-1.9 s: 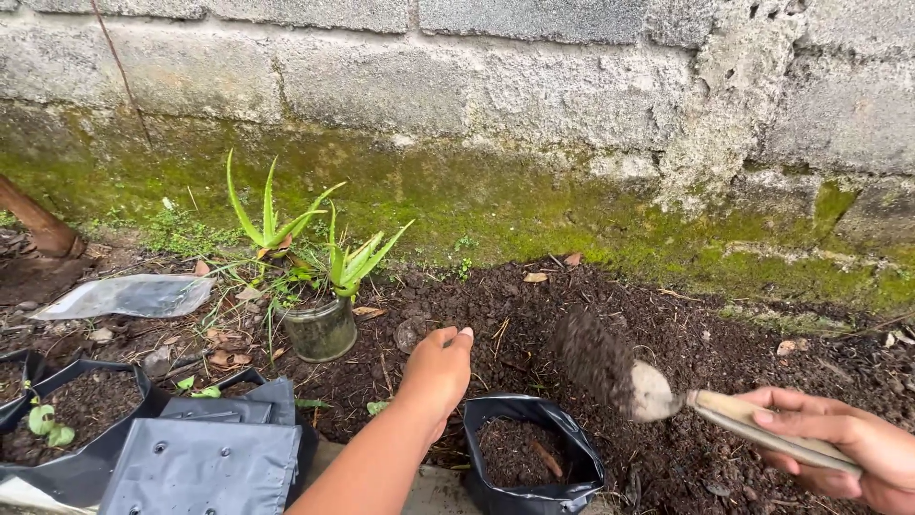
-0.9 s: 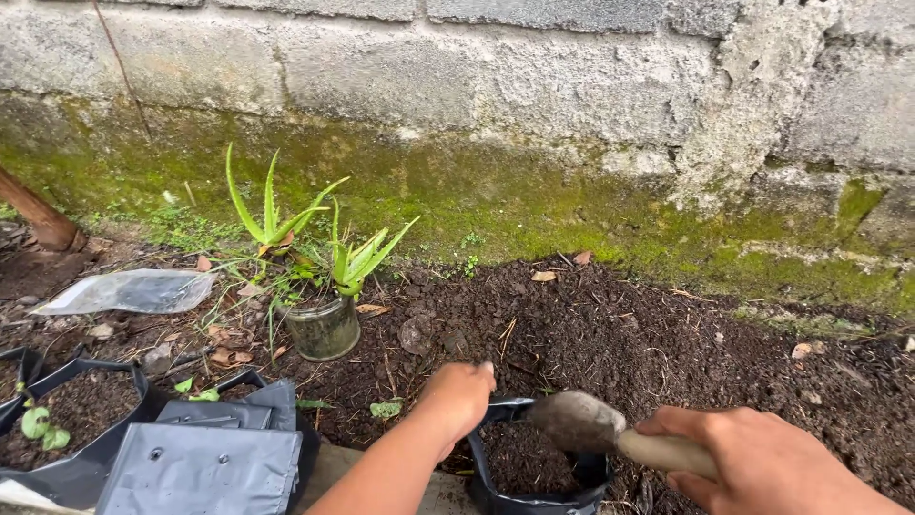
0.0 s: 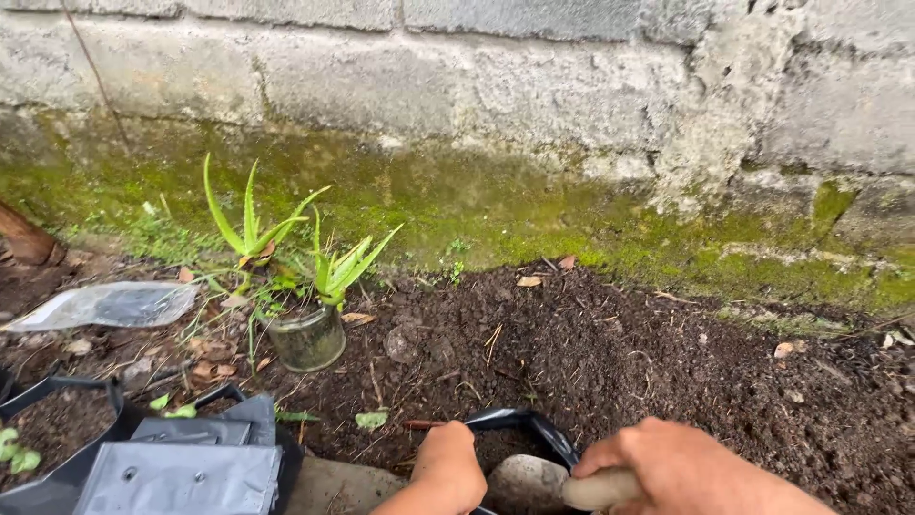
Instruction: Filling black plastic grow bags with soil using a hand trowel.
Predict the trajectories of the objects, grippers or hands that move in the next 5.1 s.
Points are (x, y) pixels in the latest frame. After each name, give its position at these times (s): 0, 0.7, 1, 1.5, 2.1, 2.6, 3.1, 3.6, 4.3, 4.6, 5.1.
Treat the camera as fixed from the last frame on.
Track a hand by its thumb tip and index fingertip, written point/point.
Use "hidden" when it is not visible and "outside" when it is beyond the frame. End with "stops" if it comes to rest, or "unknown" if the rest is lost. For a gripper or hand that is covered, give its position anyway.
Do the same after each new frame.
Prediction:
hand trowel with wooden handle: (565, 489) (715, 403) (645, 426) (633, 413) (682, 370) (675, 425) (582, 469) (595, 478) (685, 356) (641, 323) (601, 333)
left hand: (466, 474)/(467, 452) (477, 375)/(472, 365) (471, 353)/(473, 354) (463, 321)/(463, 330) (449, 314)/(452, 322) (468, 407)/(474, 420) (447, 497)/(459, 459) (456, 463)/(465, 467) (443, 342)/(437, 323) (434, 324)/(429, 314) (426, 326)/(424, 321)
right hand: (614, 505)/(589, 480) (723, 423)/(738, 411) (674, 452)/(680, 453) (657, 425)/(650, 436) (733, 396)/(722, 407) (772, 437)/(732, 426) (640, 511)/(607, 471) (655, 514)/(611, 477) (702, 385)/(712, 367) (673, 377)/(662, 336) (667, 373)/(619, 340)

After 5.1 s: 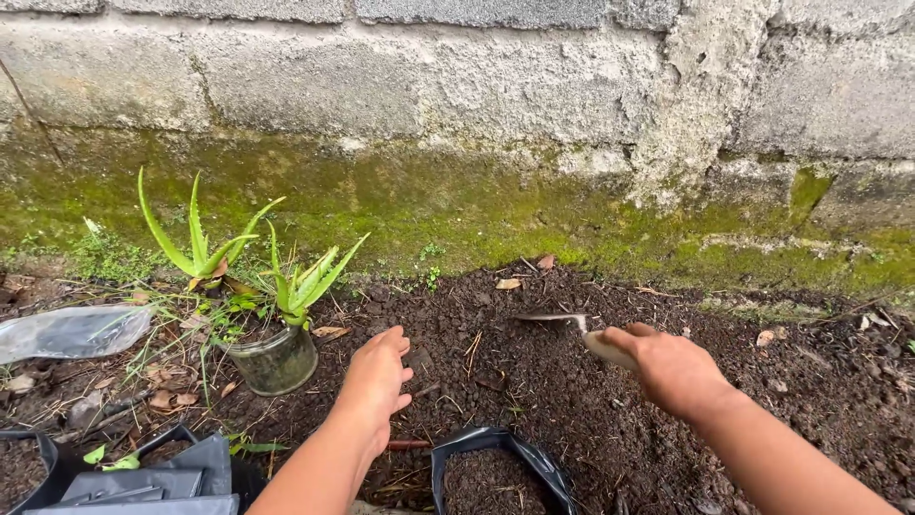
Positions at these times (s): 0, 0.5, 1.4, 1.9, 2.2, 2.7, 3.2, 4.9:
hand trowel with wooden handle: (586, 332) (634, 372) (658, 369) (636, 426) (610, 408) (626, 392) (685, 368) (587, 476)
left hand: (399, 339)/(398, 332) (390, 340)/(393, 331) (394, 330)/(396, 321) (414, 328)/(417, 326) (409, 329)/(412, 327) (406, 321)/(410, 316) (409, 333)/(416, 324) outside
right hand: (656, 370)/(605, 337) (700, 401)/(656, 370) (695, 417)/(684, 374) (669, 446)/(666, 447) (630, 421)/(624, 432) (657, 416)/(639, 414) (753, 400)/(738, 405) (628, 508)/(603, 476)

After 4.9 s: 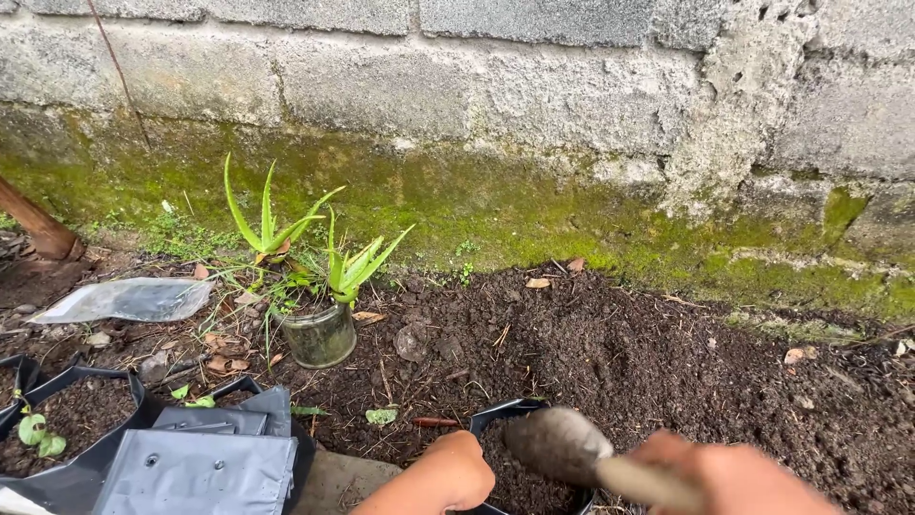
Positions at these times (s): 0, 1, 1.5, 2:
hand trowel with wooden handle: (600, 466) (724, 416) (724, 408) (646, 444)
open black plastic grow bag: (526, 463) (506, 454) (512, 455) (518, 457)
left hand: outside/(474, 509) (548, 513)/outside (587, 500)/(575, 470) (446, 301)/(457, 308)
right hand: (637, 497)/(616, 469) (758, 446)/(767, 432) (738, 440)/(763, 424) (659, 484)/(666, 483)

